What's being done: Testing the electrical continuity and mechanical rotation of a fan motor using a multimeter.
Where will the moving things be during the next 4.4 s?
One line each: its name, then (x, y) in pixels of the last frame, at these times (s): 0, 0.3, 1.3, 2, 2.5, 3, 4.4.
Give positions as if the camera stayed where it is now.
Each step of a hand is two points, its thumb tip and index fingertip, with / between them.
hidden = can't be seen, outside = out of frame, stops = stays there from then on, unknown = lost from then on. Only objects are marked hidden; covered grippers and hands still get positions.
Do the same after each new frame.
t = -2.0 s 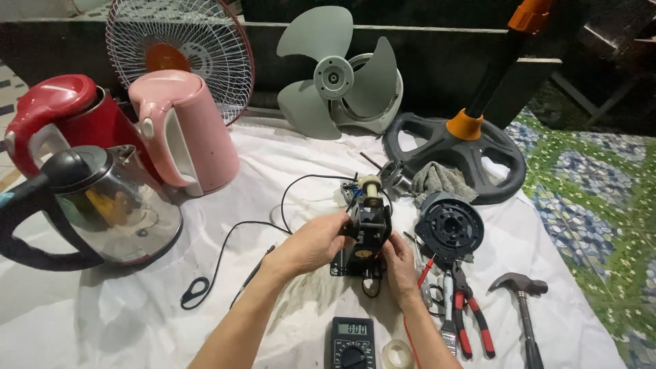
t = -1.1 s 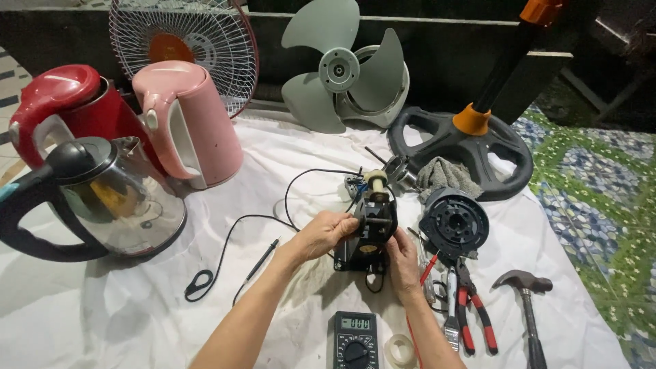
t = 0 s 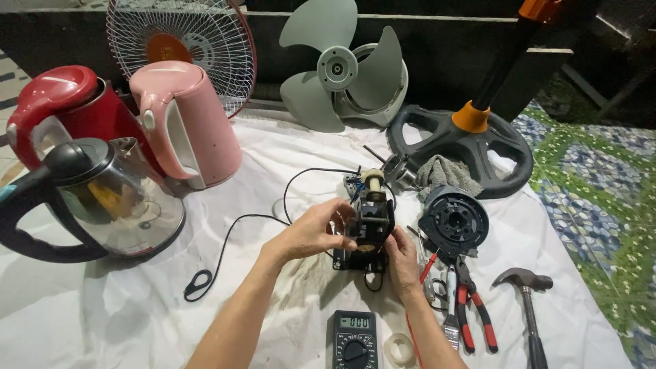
left hand: (359, 245)/(353, 224) (352, 240)/(351, 223) (354, 240)/(350, 224) (355, 245)/(354, 219) (353, 244)/(352, 222) (355, 226)/(346, 236) (354, 245)/(355, 212)

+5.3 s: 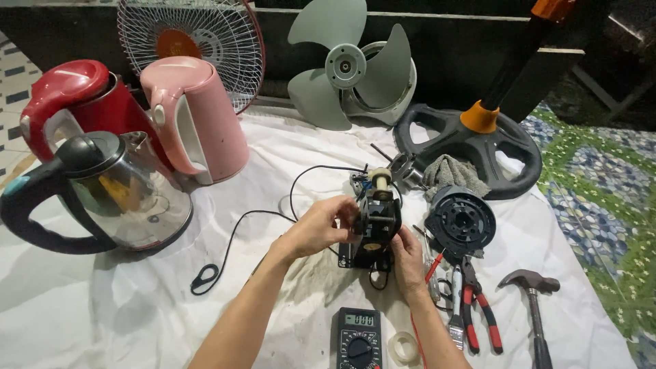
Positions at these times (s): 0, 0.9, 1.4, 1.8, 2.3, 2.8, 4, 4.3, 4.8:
left hand: (361, 238)/(359, 219) (361, 238)/(357, 225) (364, 233)/(356, 236) (365, 230)/(356, 236) (367, 229)/(356, 229) (366, 229)/(357, 229) (362, 226)/(355, 234) (363, 225)/(353, 232) (365, 227)/(358, 228)

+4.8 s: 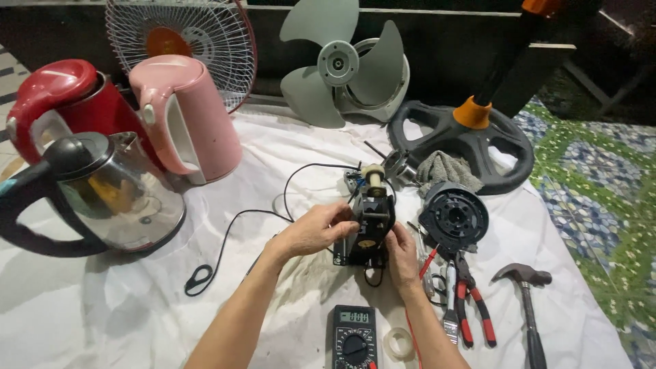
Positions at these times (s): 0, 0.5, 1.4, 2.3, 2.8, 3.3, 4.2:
left hand: (358, 224)/(352, 225) (358, 222)/(350, 236) (362, 225)/(351, 232) (357, 231)/(355, 220) (358, 232)/(357, 219) (355, 229)/(356, 216) (361, 212)/(355, 210)

